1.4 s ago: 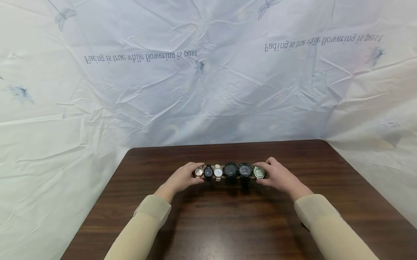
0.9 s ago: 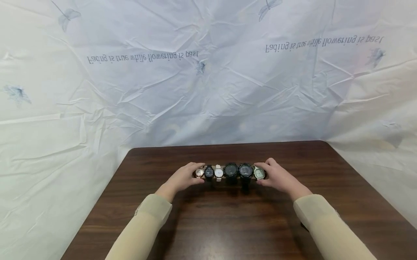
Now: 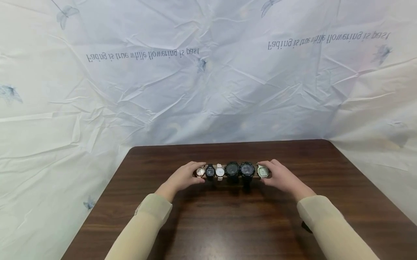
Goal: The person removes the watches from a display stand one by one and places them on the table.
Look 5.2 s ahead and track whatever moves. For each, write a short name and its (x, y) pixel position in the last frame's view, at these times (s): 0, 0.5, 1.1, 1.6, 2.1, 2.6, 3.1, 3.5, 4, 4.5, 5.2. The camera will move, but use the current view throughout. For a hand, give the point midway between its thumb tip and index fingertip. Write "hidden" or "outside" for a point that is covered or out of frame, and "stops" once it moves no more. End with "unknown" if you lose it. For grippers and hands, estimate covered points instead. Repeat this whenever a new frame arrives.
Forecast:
pale green digital watch: (263, 172) (265, 173) (271, 175) (272, 181) (267, 187) (259, 192) (250, 197) (238, 199) (222, 202) (208, 202) (198, 203)
right hand: (262, 174) (265, 175) (272, 177) (270, 183) (266, 189) (257, 195) (248, 199) (237, 202) (220, 206) (206, 206) (195, 207)

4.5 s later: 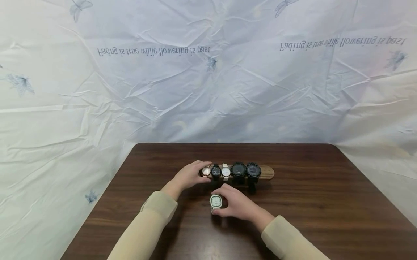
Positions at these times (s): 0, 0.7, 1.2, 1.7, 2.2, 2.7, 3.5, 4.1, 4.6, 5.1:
pale green digital watch: (216, 202) (205, 202) (200, 203) (191, 204) (187, 208) (189, 211) (190, 212) (198, 213) stops
right hand: (213, 206) (202, 206) (197, 207) (189, 209) (186, 213) (188, 218) (189, 216) (209, 207) (222, 201) (235, 194)

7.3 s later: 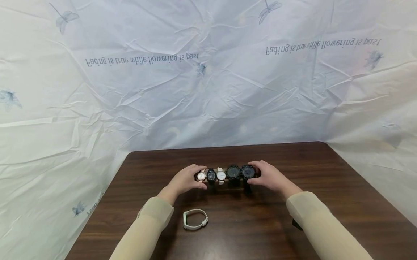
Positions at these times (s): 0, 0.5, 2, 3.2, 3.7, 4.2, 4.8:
large black watch with long strap: (248, 173) (254, 173) (264, 173) (271, 179) (269, 186) (259, 193) (249, 199)
right hand: (250, 174) (255, 174) (266, 174) (273, 180) (271, 187) (260, 194) (250, 200)

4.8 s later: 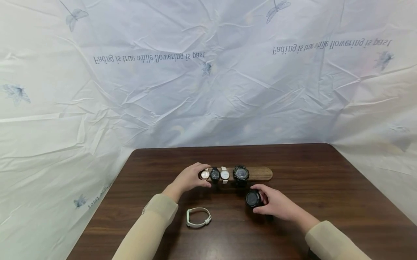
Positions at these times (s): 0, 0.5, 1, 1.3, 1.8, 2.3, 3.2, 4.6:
large black watch with long strap: (253, 199) (245, 203) (233, 207) (229, 209) (226, 211) (224, 213) (225, 213) (229, 214)
right hand: (254, 200) (245, 204) (233, 209) (228, 211) (225, 214) (222, 214) (226, 208) (249, 187)

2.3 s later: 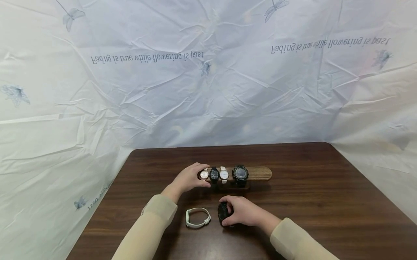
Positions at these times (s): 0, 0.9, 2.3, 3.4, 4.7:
right hand: (222, 215) (225, 209) (249, 187) (247, 177) (243, 173)

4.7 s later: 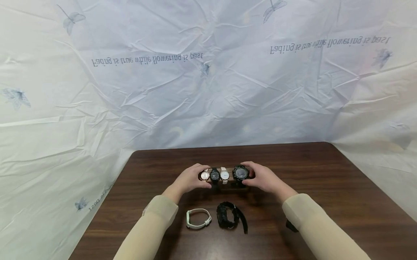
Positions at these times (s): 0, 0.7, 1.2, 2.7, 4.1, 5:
large dark green-black sports watch: (241, 173) (243, 174) (246, 173) (264, 173) (274, 173) (275, 179)
right hand: (243, 174) (244, 174) (249, 174) (267, 174) (276, 175) (277, 181)

